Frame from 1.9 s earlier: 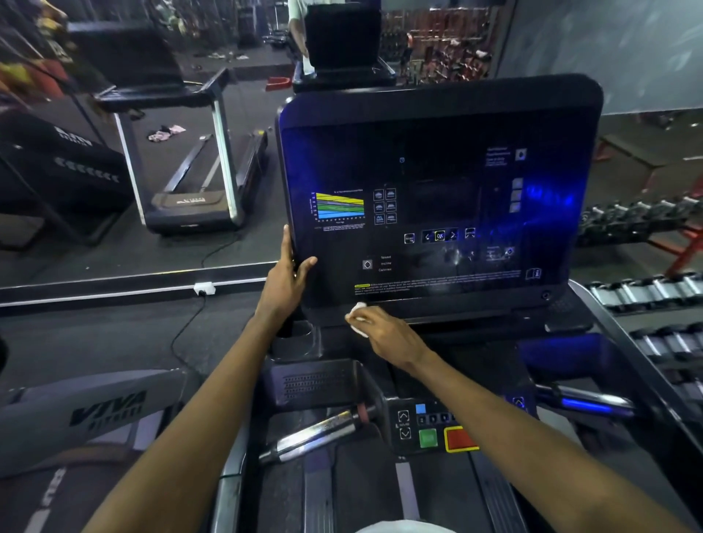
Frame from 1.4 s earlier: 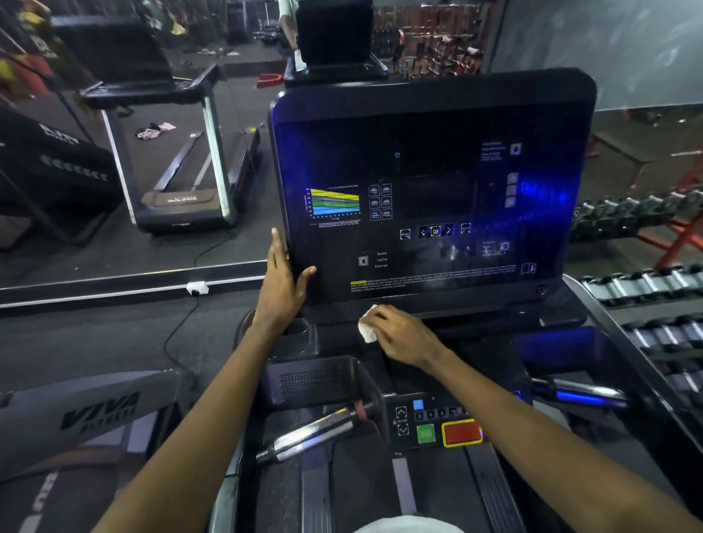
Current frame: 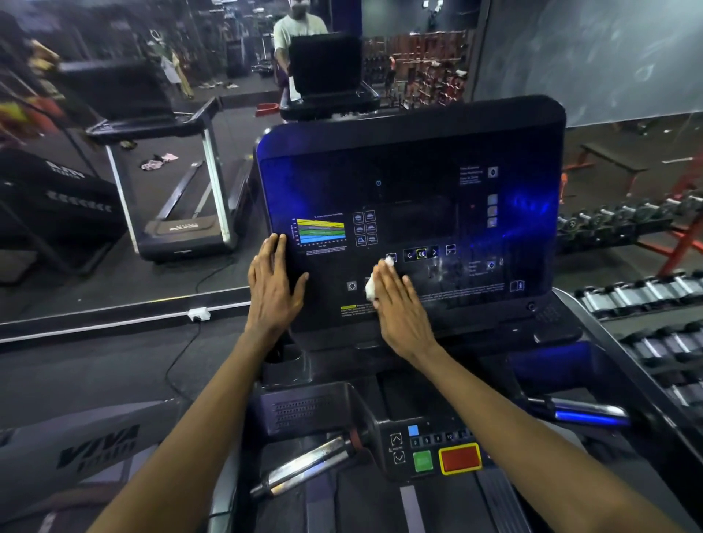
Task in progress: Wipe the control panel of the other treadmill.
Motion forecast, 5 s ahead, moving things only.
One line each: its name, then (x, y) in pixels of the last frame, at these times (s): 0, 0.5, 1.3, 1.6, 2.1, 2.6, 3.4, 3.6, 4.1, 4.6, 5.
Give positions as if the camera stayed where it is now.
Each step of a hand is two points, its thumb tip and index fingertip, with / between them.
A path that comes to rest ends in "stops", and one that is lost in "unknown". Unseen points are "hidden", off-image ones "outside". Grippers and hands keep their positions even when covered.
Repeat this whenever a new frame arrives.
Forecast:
white wet wipe: (375, 282) (338, 188) (371, 194) (376, 151) (404, 153) (400, 227) (414, 328) (409, 339) (434, 332) (442, 271) (416, 241)
left hand: (304, 274)/(279, 239) (293, 234)/(270, 196) (311, 246)/(297, 201) (317, 224)/(302, 177) (322, 219)/(307, 167) (330, 239)/(330, 194) (343, 253)/(343, 212) (351, 254)/(351, 213) (360, 252)/(356, 211) (346, 231)/(350, 202) (340, 211)/(334, 167)
right hand: (378, 294)/(382, 261) (325, 212)/(343, 172) (353, 214)/(378, 180) (371, 171)/(387, 136) (395, 170)/(414, 141) (382, 249)/(405, 220) (388, 345)/(420, 320) (409, 351)/(417, 327) (434, 330)/(439, 333) (441, 271)/(444, 266) (392, 266)/(413, 237)

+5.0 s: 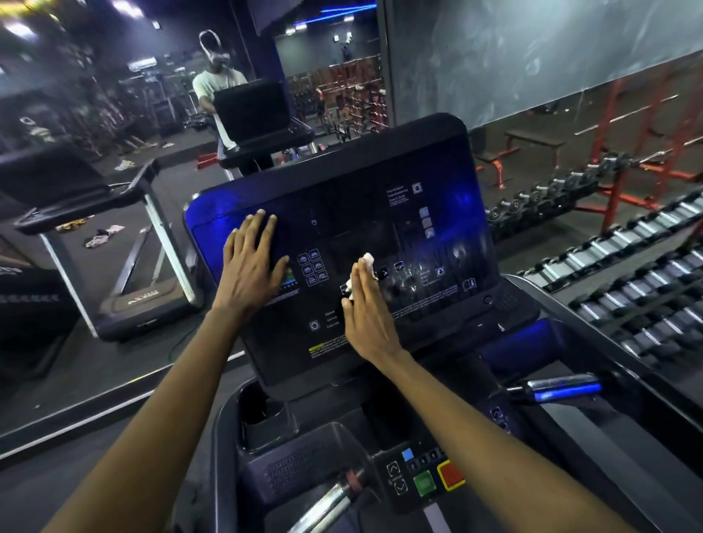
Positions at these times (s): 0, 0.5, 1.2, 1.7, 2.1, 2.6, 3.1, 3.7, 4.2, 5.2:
white wet wipe: (364, 268) (343, 194) (329, 171) (372, 237) (399, 298) (435, 320) (379, 205) (395, 165) (433, 259) (426, 243)
left hand: (283, 258)/(267, 218) (269, 251)/(245, 208) (291, 240)/(273, 194) (312, 248)/(297, 200) (323, 255)/(311, 208) (327, 253)/(315, 208) (303, 213)/(295, 174) (323, 205)/(304, 160) (350, 225)/(341, 179) (346, 209)/(334, 167)
right hand: (347, 297)/(360, 265) (316, 226)/(341, 191) (309, 202)/(325, 165) (354, 262)/(373, 231) (376, 319)/(401, 292) (397, 329)/(431, 312) (356, 234)/(373, 202) (373, 186)/(394, 158) (403, 278)/(431, 256) (391, 265)/(419, 237)

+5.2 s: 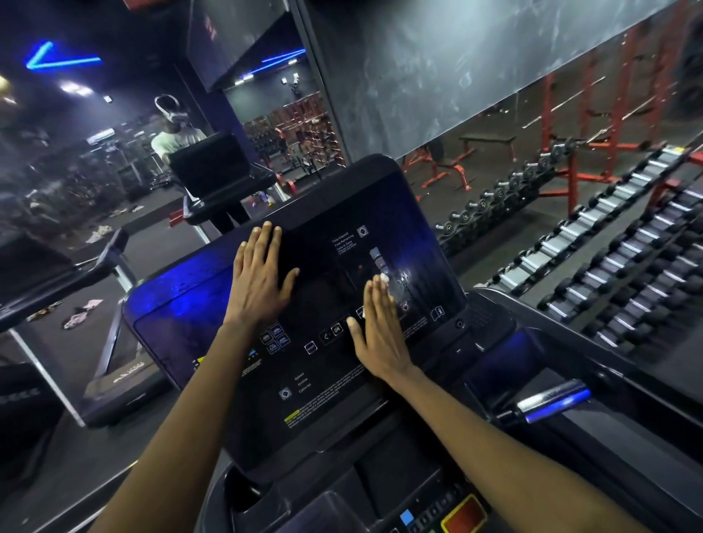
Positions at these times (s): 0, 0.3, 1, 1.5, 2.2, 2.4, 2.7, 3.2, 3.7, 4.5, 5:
white wet wipe: (382, 284) (339, 218) (364, 223) (402, 282) (442, 316) (448, 284) (402, 212) (400, 170) (430, 241) (458, 305) (458, 311)
left hand: (293, 268)/(272, 229) (282, 258)/(264, 219) (313, 264)/(288, 219) (317, 260)/(291, 214) (322, 257)/(294, 211) (320, 255)/(293, 209) (320, 250)/(296, 203) (325, 253)/(298, 200) (351, 266)/(327, 210) (359, 278)/(337, 230) (359, 278)/(338, 234)
right hand: (352, 313)/(374, 279) (319, 253)/(334, 217) (341, 251)/(361, 221) (377, 300)/(401, 274) (410, 319)/(441, 305) (410, 285)/(443, 273) (367, 232)/(395, 209) (372, 194)/(391, 169) (405, 258)/(425, 235) (440, 324)/(460, 297) (458, 332)/(454, 305)

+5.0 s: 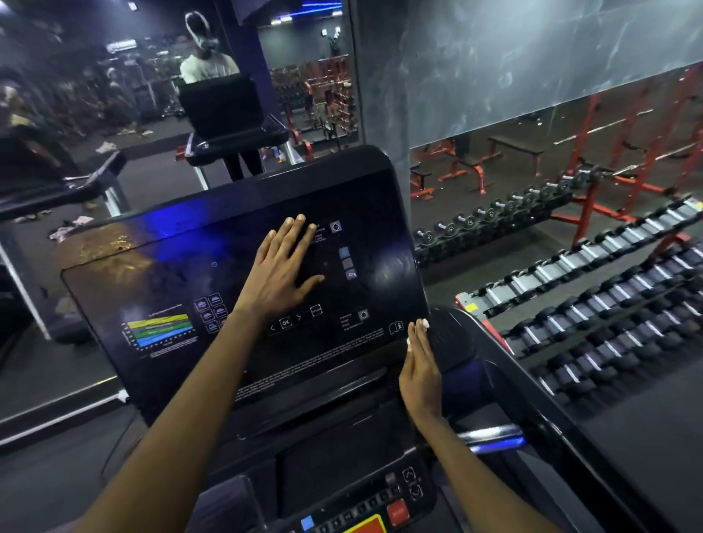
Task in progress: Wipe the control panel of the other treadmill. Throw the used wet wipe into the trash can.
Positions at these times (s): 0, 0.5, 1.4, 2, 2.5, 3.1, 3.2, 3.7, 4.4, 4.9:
white wet wipe: (417, 331) (378, 364) hidden hidden hidden hidden hidden hidden hidden hidden
left hand: (319, 276)/(307, 225) (258, 313)/(250, 277) outside unknown
right hand: (411, 352)/(414, 323) (386, 357)/(367, 358) outside unknown

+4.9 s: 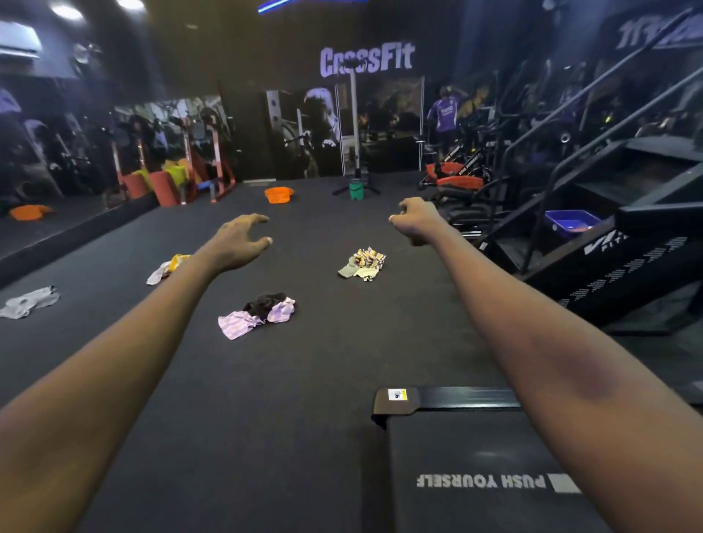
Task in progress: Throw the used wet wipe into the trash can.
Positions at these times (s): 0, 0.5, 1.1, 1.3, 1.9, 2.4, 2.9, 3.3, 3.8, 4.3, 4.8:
left hand: (267, 241)/(264, 222) (246, 204)/(246, 191) (253, 173)/(253, 165) (256, 166)/(256, 159) (274, 149)/(275, 143) (287, 143)/(286, 139) (299, 142)/(299, 139) (308, 139)/(307, 136) (315, 136)/(315, 134) (323, 133)/(323, 131) (330, 132)/(329, 131)
right hand: (393, 219)/(400, 214) (337, 195)/(348, 189) (312, 167)/(320, 165) (308, 161)/(316, 159) (316, 147)/(322, 145) (320, 138)/(325, 137) (326, 138)/(329, 139) (332, 135)/(335, 134) (337, 133)/(340, 132) (342, 130)/(345, 129) (346, 129)/(349, 129)

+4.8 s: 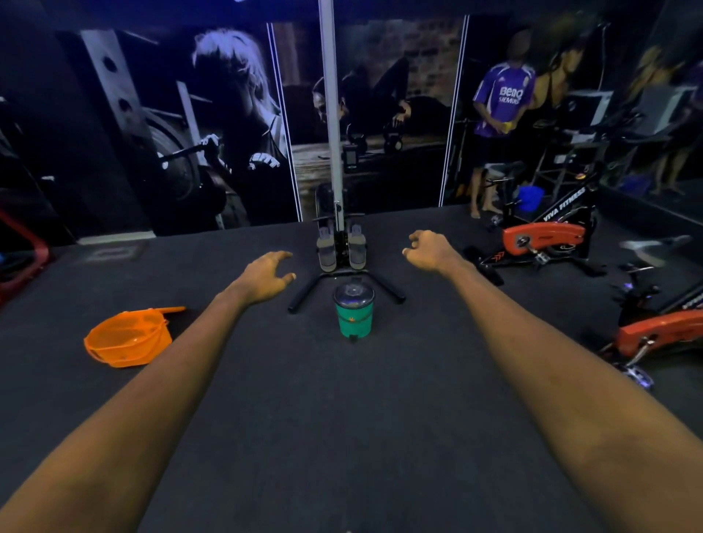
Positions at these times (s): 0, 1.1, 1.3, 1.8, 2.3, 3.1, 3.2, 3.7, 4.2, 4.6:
white wet wipe: hidden hidden hidden hidden (370, 296) (369, 303) (368, 302) (358, 286) hidden hidden
black round trash can lid: (353, 295) (353, 295) (353, 295) (353, 295) (354, 289) (356, 280) (356, 271) (357, 264) (353, 284) (354, 281)
left hand: (293, 276)/(288, 255) (321, 230)/(319, 227) (327, 240)/(325, 239) (336, 284)/(335, 288) unknown
right hand: (404, 252)/(413, 238) (367, 222)/(371, 224) (367, 235)/(371, 239) (368, 277)/(371, 280) (368, 296)/(370, 298) (366, 303)/(368, 305) (366, 300)/(368, 301) (361, 284)/(362, 284) (376, 288)/(377, 290) (381, 272)/(385, 274)

